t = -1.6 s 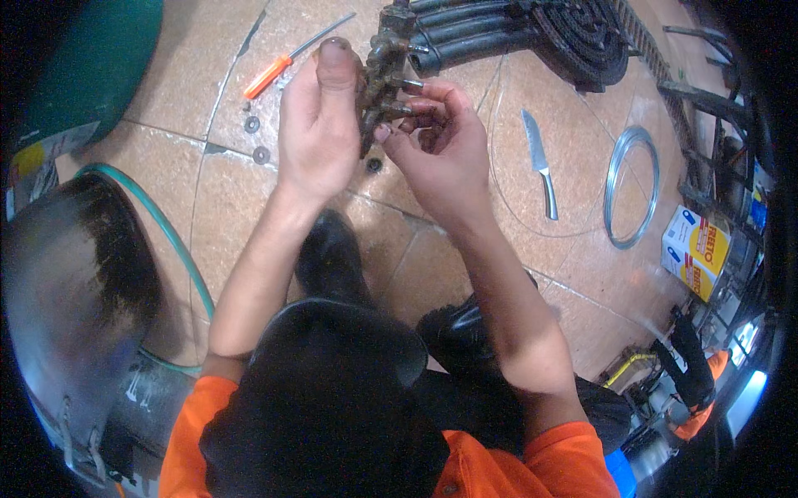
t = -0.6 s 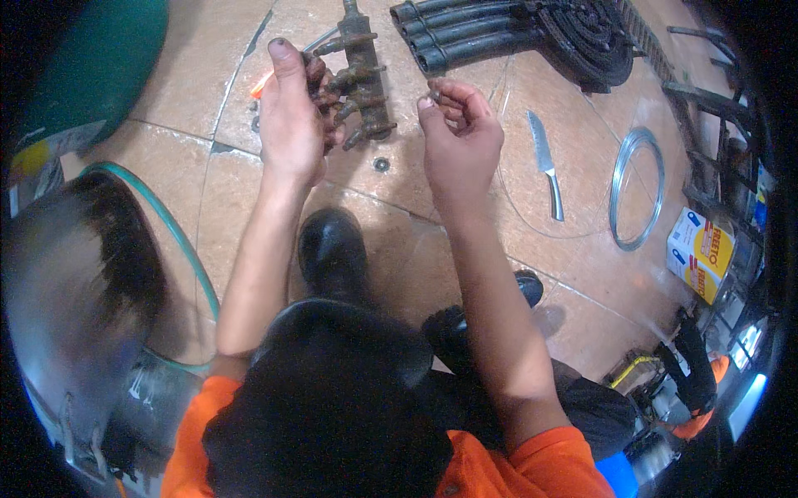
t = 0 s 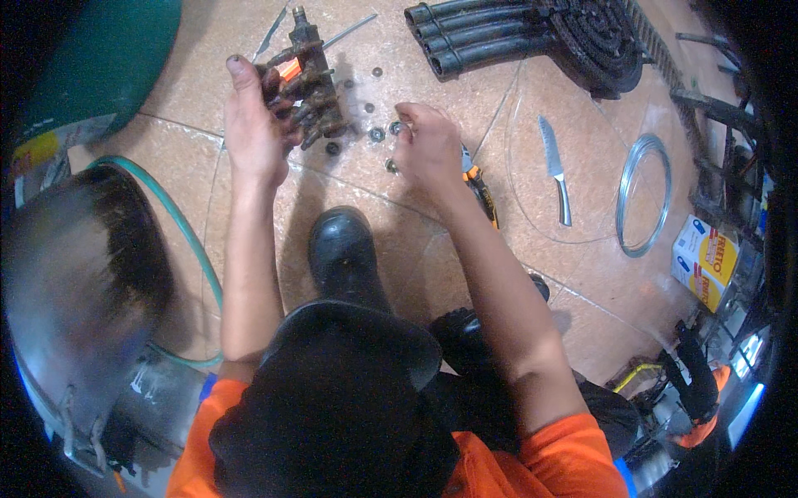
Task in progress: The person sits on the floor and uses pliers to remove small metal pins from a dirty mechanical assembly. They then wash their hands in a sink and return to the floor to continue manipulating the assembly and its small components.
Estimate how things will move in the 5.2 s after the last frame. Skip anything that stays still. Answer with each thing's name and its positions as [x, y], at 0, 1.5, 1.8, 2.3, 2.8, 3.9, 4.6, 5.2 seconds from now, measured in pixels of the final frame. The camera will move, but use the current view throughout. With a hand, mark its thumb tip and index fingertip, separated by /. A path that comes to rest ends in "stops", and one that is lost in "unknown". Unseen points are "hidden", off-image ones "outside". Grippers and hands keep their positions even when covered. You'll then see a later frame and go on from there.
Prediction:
dirty metal gas valve manifold: [312, 85] [379, 79] [386, 79] [406, 95] [433, 138] [442, 88] [449, 99] [452, 101]
orange and black pliers: [475, 182] [442, 197] [438, 206] [443, 221] [481, 216] [495, 209] [490, 223] [496, 218]
left hand: [235, 59]/[280, 80] [269, 66]/[323, 98] [264, 59]/[337, 84] [292, 43]/[357, 98] [435, 104]/[414, 123] [348, 53]/[403, 100] [333, 55]/[411, 95] [362, 49]/[406, 100]
right hand: [401, 129]/[401, 110] [528, 280]/[453, 241] [523, 338]/[466, 265] [484, 346]/[458, 273] [508, 275]/[487, 226] [573, 308]/[483, 236] [578, 316]/[465, 251] [550, 315]/[494, 268]

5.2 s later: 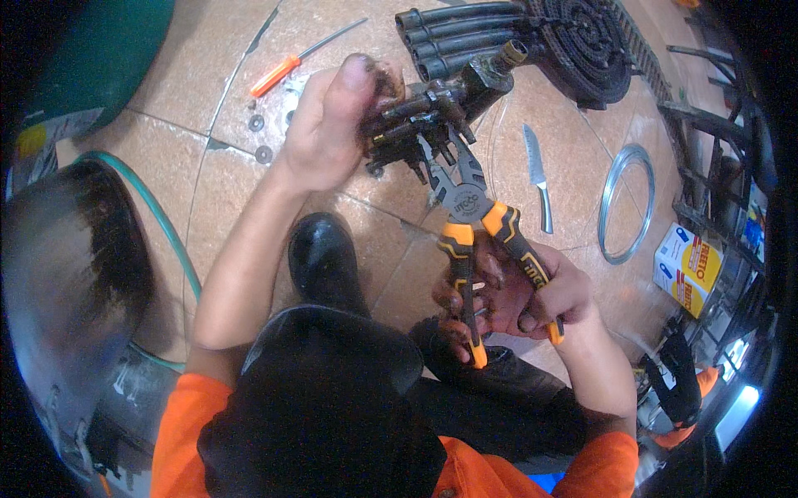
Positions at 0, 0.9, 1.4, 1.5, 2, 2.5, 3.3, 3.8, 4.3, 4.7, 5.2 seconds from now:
dirty metal gas valve manifold: [436, 110] [411, 110] [418, 94] [419, 95] [421, 104] [429, 117] [431, 92] [438, 102] [442, 107] [435, 110] [432, 104]
orange and black pliers: [476, 227] [468, 207] [469, 231] [466, 227] [469, 223] [494, 189] [484, 224] [493, 235] [491, 220] [495, 212] [512, 177]
left hand: [350, 55]/[390, 106] [390, 61]/[390, 118] [299, 47]/[363, 110] [295, 50]/[361, 112] [325, 50]/[377, 105] [415, 62]/[405, 127] [327, 50]/[388, 98] [321, 45]/[383, 102] [392, 42]/[419, 115] [416, 27]/[419, 111] [399, 34]/[397, 107]
right hand: [529, 321]/[473, 275] [499, 291]/[460, 233] [563, 324]/[451, 257] [563, 323]/[443, 255] [515, 332]/[456, 253] [516, 226]/[512, 207] [553, 326]/[469, 250] [594, 343]/[466, 264] [560, 327]/[480, 240] [531, 286]/[508, 223] [539, 222]/[528, 196]

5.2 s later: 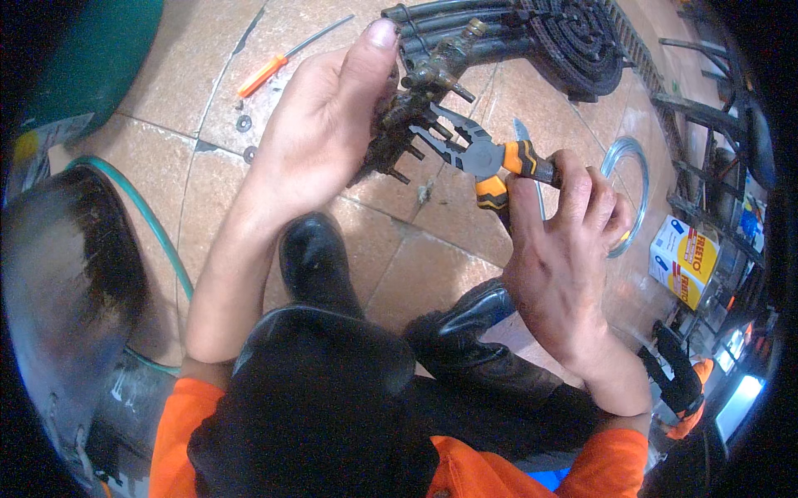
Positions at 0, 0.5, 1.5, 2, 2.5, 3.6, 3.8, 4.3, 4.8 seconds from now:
dirty metal gas valve manifold: [418, 97] [385, 82] [392, 32] [385, 28] [396, 29] [411, 35] stops
orange and black pliers: [504, 172] [504, 160] hidden hidden hidden [455, 175] stops
metal valve stem with hex nut: hidden [411, 90] [438, 45] [438, 38] [446, 42] [458, 67] [458, 66] [464, 69] [470, 67]
left hand: [381, 27]/[383, 102] [308, 18]/[342, 75] [222, 18]/[308, 80] [225, 15]/[309, 68] [239, 12]/[337, 53] [286, 10]/[361, 46] [286, 11]/[362, 48] [294, 11]/[364, 56] [280, 12]/[358, 59]
right hand: [532, 217]/[521, 190] [533, 219]/[520, 171] [419, 53]/[441, 42] [430, 51]/[429, 18] [426, 59]/[455, 10] [439, 87]/[456, 46] [439, 76]/[464, 34] [442, 79]/[467, 41] [457, 87]/[490, 50]

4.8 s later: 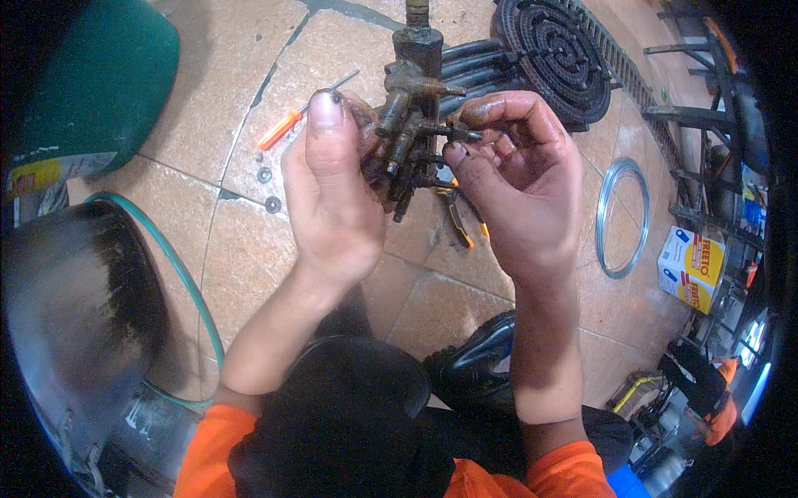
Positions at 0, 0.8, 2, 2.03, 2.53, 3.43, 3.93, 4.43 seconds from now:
dirty metal gas valve manifold: [413, 110] [398, 110] [383, 130] [382, 132] [388, 123] [399, 124] [400, 126] [406, 128]
metal valve stem with hex nut: [461, 132] [457, 127] [481, 136] [480, 139] [502, 132] [520, 125] stops
left hand: [309, 98]/[371, 131] [275, 103]/[348, 107] [250, 104]/[305, 137] [250, 105]/[304, 139] [263, 97]/[308, 138] [275, 95]/[330, 127] [277, 98]/[334, 122] [280, 93]/[328, 133]
right hand: [452, 150]/[477, 115] [457, 144]/[481, 109] [504, 149]/[486, 114] [503, 149]/[484, 115] [518, 143]/[500, 108] [540, 143]/[530, 105] [539, 147]/[524, 101] [529, 157]/[539, 115]

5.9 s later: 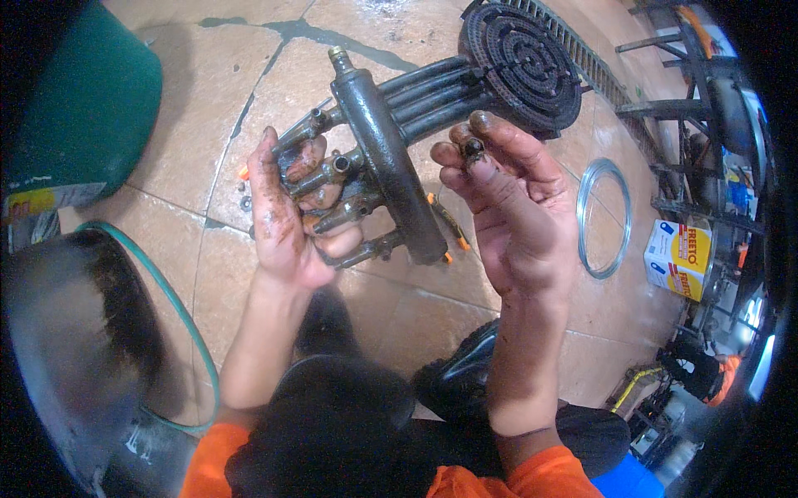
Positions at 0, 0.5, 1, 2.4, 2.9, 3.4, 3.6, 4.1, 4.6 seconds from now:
dirty metal gas valve manifold: [372, 168] [380, 171] [365, 190] [381, 274] [386, 266] stops
metal valve stem with hex nut: [473, 148] [476, 157] [467, 142] [453, 187] [433, 174] [394, 163] [379, 163] [385, 160] [386, 156]
left hand: [263, 134]/[294, 174] [267, 132]/[299, 175] [276, 142]/[304, 183] [365, 253]/[350, 257] [363, 256]/[345, 254] [356, 161]/[357, 144] [353, 172]/[353, 152] [353, 165]/[353, 149] [350, 163]/[354, 154]
right hand: [480, 166]/[484, 130] [473, 175]/[482, 141] [466, 160]/[471, 135] [454, 195]/[454, 179] [436, 194]/[448, 155] [414, 181]/[425, 147] [401, 183]/[404, 147] [400, 181]/[409, 138] [401, 181]/[419, 128]

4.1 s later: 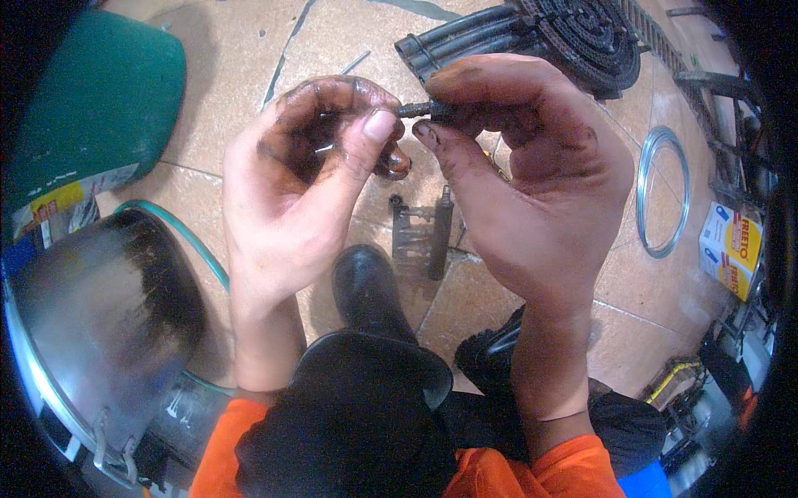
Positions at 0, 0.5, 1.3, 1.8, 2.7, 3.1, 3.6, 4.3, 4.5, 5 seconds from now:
left hand: [381, 118]/[383, 99] [378, 116]/[384, 105] [365, 102]/[379, 116] [374, 101]/[384, 114] [391, 118]/[386, 101] [387, 119]/[377, 103] [362, 110]/[383, 99] [386, 110]/[395, 101] [378, 109]/[390, 104] [427, 103]/[441, 99]
right hand: [443, 135]/[449, 82] [444, 135]/[461, 69] [432, 137]/[452, 71] [437, 132]/[453, 71] [422, 134]/[441, 63] [423, 135]/[435, 71] [423, 137]/[445, 73] [425, 133]/[449, 54] [436, 124]/[451, 72] [486, 127]/[480, 101]

